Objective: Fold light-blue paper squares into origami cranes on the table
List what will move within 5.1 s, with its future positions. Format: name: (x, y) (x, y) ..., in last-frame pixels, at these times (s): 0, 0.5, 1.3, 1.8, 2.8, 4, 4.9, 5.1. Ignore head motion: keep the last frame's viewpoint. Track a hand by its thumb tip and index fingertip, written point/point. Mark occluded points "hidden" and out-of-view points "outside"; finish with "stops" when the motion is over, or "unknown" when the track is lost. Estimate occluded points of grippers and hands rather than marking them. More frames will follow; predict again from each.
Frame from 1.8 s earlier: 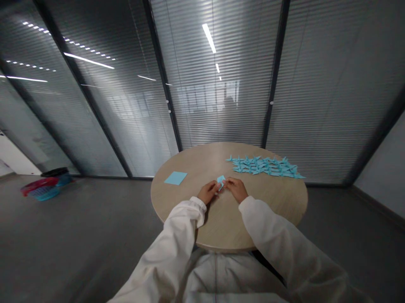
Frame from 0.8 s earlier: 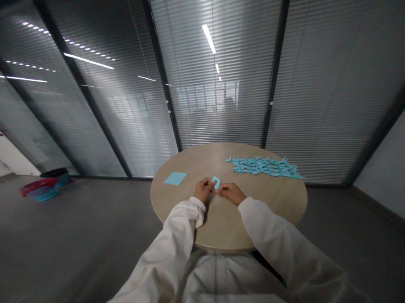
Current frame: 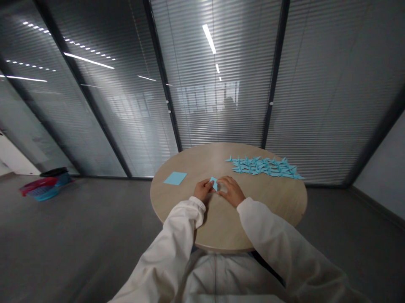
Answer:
left hand: (215, 181)/(217, 183) (216, 181)/(216, 178) (220, 187)/(220, 183) (218, 184)/(218, 183) (219, 184)/(218, 180) (215, 180)/(214, 186) (211, 178)/(209, 182) (208, 177)/(207, 185)
right hand: (219, 192)/(216, 183) (218, 190)/(216, 187) (225, 182)/(223, 183) (222, 183)/(222, 180) (220, 185)/(222, 188) (217, 191)/(220, 197) (217, 195)/(218, 198) (217, 196)/(218, 198)

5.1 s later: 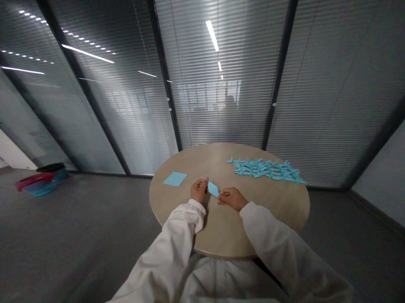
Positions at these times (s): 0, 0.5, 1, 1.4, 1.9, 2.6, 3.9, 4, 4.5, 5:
partly folded light-blue origami paper: (213, 189) (218, 184) (214, 189) (215, 191) (216, 192) (218, 194) (221, 198) (222, 197) (222, 196) (218, 189)
left hand: (209, 178)/(207, 186) (208, 180)/(210, 187) (217, 187)/(215, 190) (217, 188)/(215, 194) (217, 187)/(216, 195) (220, 189)/(218, 194) (226, 196)/(225, 198) (226, 196)/(226, 198) (226, 197)/(225, 197) (220, 189)/(219, 190)
right hand: (218, 198)/(218, 200) (227, 186)/(225, 189) (218, 200)/(217, 198) (217, 203)/(216, 198) (219, 198)/(217, 199) (222, 192)/(220, 193) (221, 188)/(221, 189) (223, 187)/(222, 189) (227, 183)/(225, 187) (221, 191)/(222, 190)

